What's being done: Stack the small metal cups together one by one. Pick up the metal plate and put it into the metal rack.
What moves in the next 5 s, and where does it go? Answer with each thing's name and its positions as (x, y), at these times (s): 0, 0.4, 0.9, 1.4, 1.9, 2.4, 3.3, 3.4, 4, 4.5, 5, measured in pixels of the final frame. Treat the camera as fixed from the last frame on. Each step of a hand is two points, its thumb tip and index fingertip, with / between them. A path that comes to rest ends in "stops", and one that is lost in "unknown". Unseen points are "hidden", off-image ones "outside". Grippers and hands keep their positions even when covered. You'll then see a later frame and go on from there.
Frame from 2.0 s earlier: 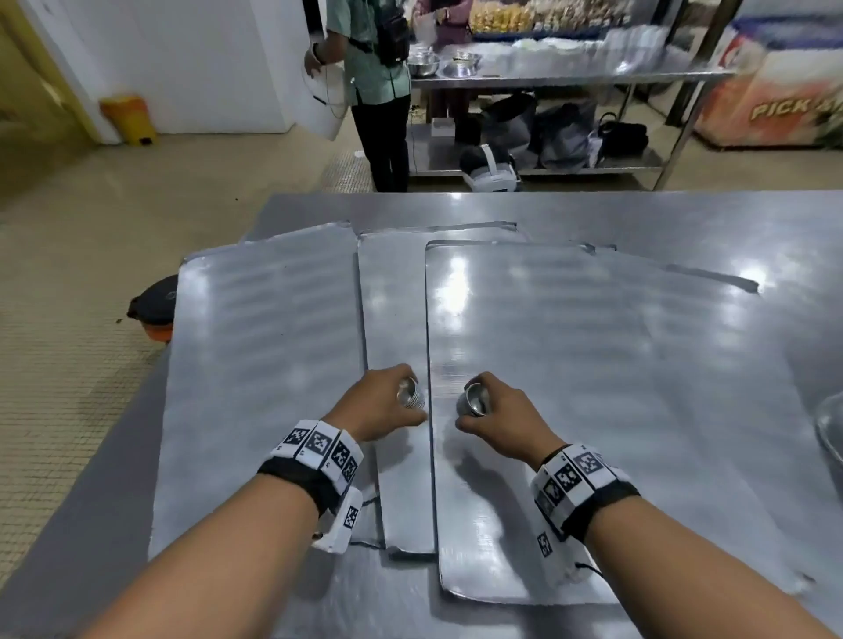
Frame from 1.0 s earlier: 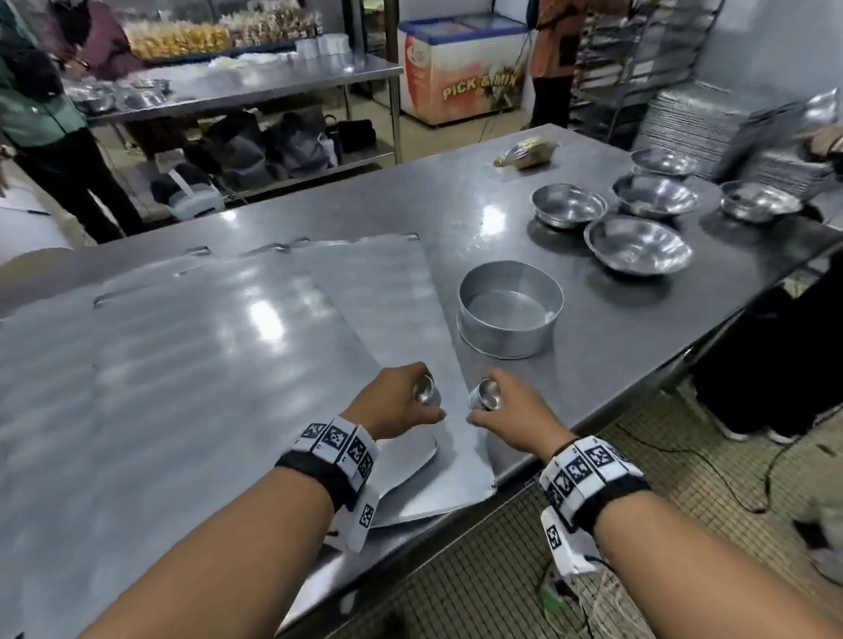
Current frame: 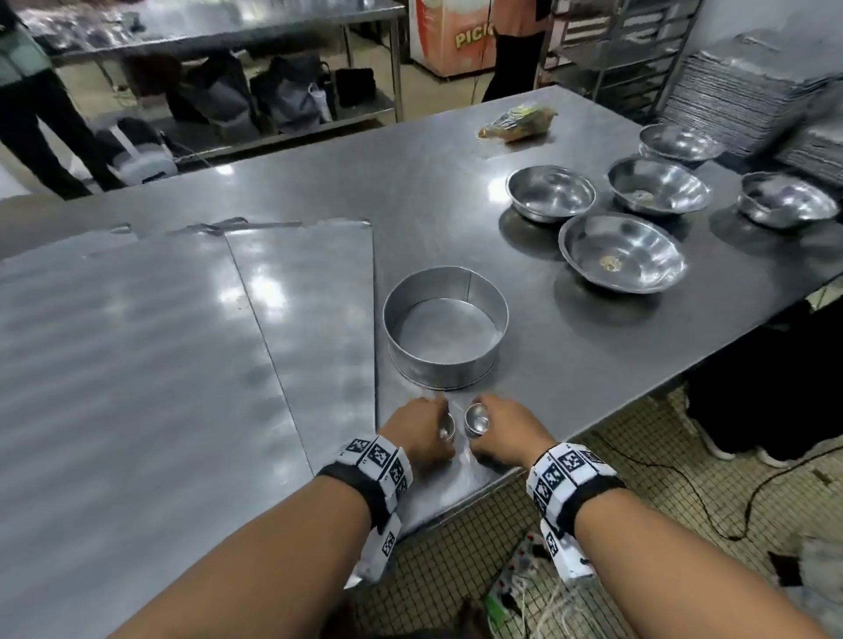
small metal cup: (448, 426) (461, 413) (477, 398) stops
small metal cup: (477, 420) (488, 402) (506, 387) stops
large flat metal tray: (132, 415) (132, 415) (132, 415) (132, 415) (132, 415) (130, 428) (159, 401) (182, 389) (249, 382) (246, 380) (151, 403)
left hand: (459, 443)/(448, 421) (484, 427)/(464, 403) (498, 417)/(475, 391) (456, 405)/(447, 392) (211, 439)/(193, 424) outside outside (21, 434)/(13, 427) (127, 400)/(116, 399) (116, 401)/(107, 391) outside
right hand: (472, 447)/(474, 406) (482, 424)/(486, 397) (504, 411)/(502, 382) (544, 364)/(530, 343) (319, 377)/(330, 361) (247, 400)/(281, 368) (265, 378)/(300, 352) (287, 373)/(322, 347) (346, 396)/(361, 383) (342, 391)/(354, 378) (250, 387)/(264, 375)

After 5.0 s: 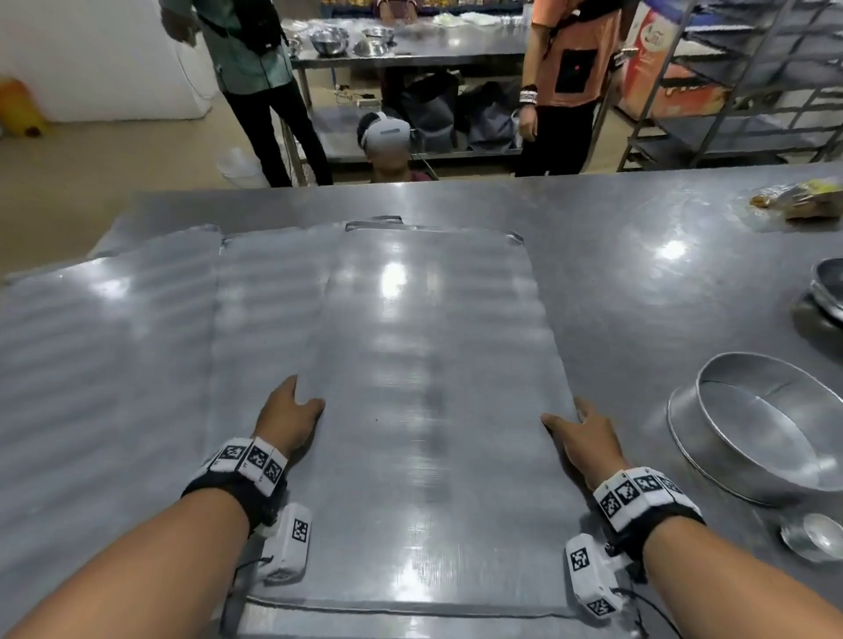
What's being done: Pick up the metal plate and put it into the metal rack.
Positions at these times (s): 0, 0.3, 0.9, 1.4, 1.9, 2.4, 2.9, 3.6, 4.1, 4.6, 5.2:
large flat metal tray: (432, 395) (397, 399) (407, 410) (418, 441) (400, 422) (417, 435) (488, 529) (507, 541) (513, 546) (525, 564) (391, 469)
left hand: (319, 401)/(314, 385) (293, 428)/(277, 423) outside/(388, 621) (364, 617)/(336, 559) (279, 559)/(257, 531) (284, 561)/(257, 535) outside outside outside outside outside
right hand: (542, 418)/(549, 409) (528, 419)/(534, 425) outside/(472, 611) (510, 568)/(523, 545) (542, 518)/(574, 497) (567, 522)/(590, 499) (673, 601)/(688, 596) (691, 599)/(696, 601) (696, 601)/(703, 622) (711, 608)/(730, 626) (603, 478)/(614, 480)

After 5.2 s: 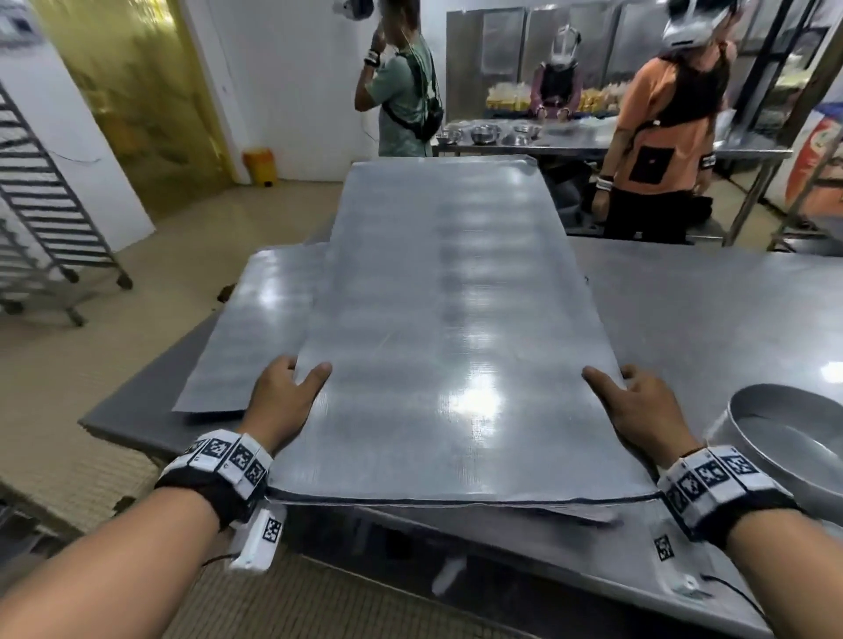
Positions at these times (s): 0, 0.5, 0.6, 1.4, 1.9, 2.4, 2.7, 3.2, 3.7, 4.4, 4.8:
large flat metal tray: (454, 323) (265, 224) (221, 224) outside outside outside outside outside outside outside outside
left hand: (329, 360)/(312, 378) (66, 295)/(54, 316) outside outside outside outside outside outside outside outside outside
right hand: (587, 369)/(602, 388) (390, 242)/(406, 258) (351, 229)/(373, 242) (65, 381)/(131, 386) outside/(14, 454) outside outside outside outside outside outside

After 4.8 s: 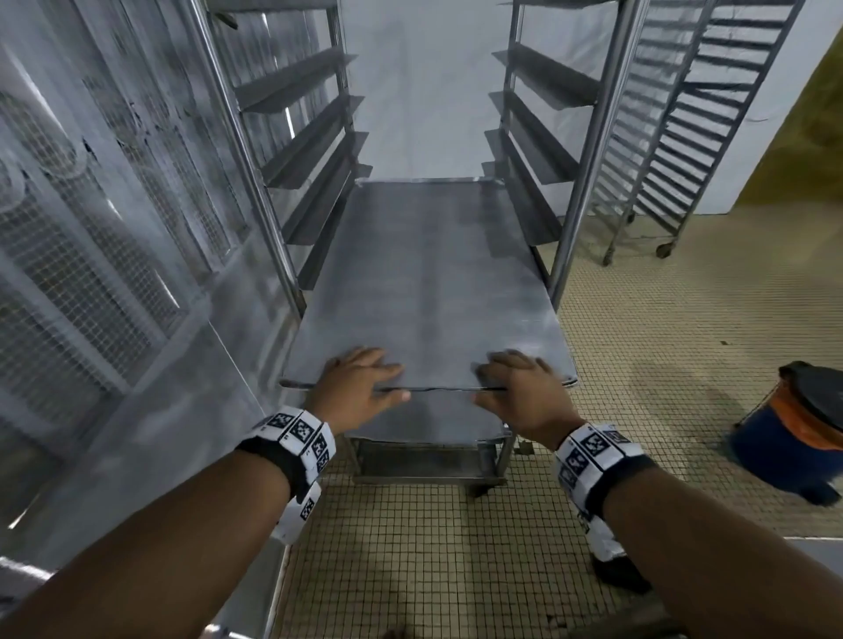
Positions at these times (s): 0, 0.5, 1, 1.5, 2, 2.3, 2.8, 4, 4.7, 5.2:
large flat metal tray: (429, 277) (428, 272) (427, 240) (428, 228) (423, 230) (423, 230) hidden hidden hidden hidden
left hand: (408, 394)/(401, 363) (405, 376)/(404, 359) (399, 316)/(402, 306) (400, 290)/(402, 284) (448, 323)/(438, 293) (620, 427)/(608, 417) outside outside unknown
right hand: (470, 397)/(473, 368) (471, 374)/(468, 358) (460, 313)/(457, 307) (455, 287)/(454, 282) (508, 347)/(515, 331) (727, 491)/(735, 499) outside unknown

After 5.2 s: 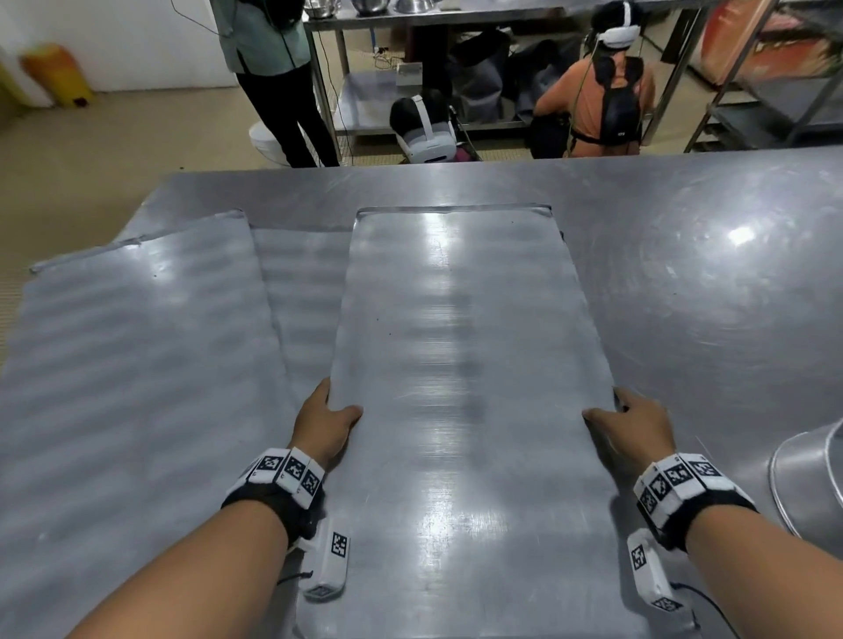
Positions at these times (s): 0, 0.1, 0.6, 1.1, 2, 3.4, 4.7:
large flat metal tray: (464, 408) (475, 406) (517, 399) (546, 409) (550, 544) outside outside
left hand: (355, 408)/(349, 384) (365, 408)/(359, 384) (402, 405)/(395, 380) (420, 403)/(409, 400) outside outside outside
right hand: (586, 413)/(598, 406) (596, 413)/(607, 406) (631, 409)/(645, 398) (657, 437)/(677, 436) outside outside outside

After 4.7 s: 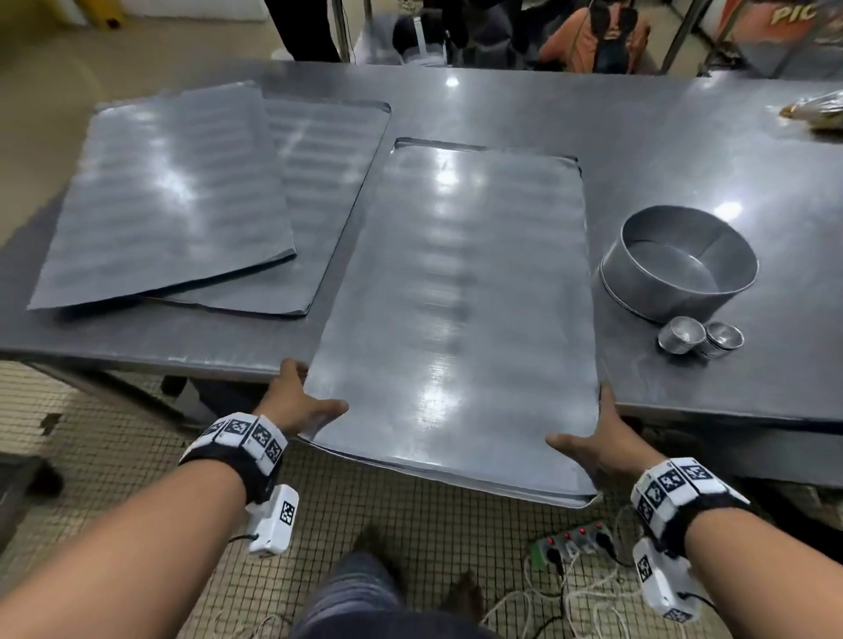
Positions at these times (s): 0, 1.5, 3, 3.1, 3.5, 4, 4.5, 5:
large flat metal tray: (468, 303) (451, 273) outside outside outside outside outside outside
left hand: (345, 407)/(307, 371) (304, 333)/(296, 341) outside outside outside outside outside outside
right hand: (546, 438)/(594, 375) (606, 335)/(605, 360) outside outside outside outside outside outside

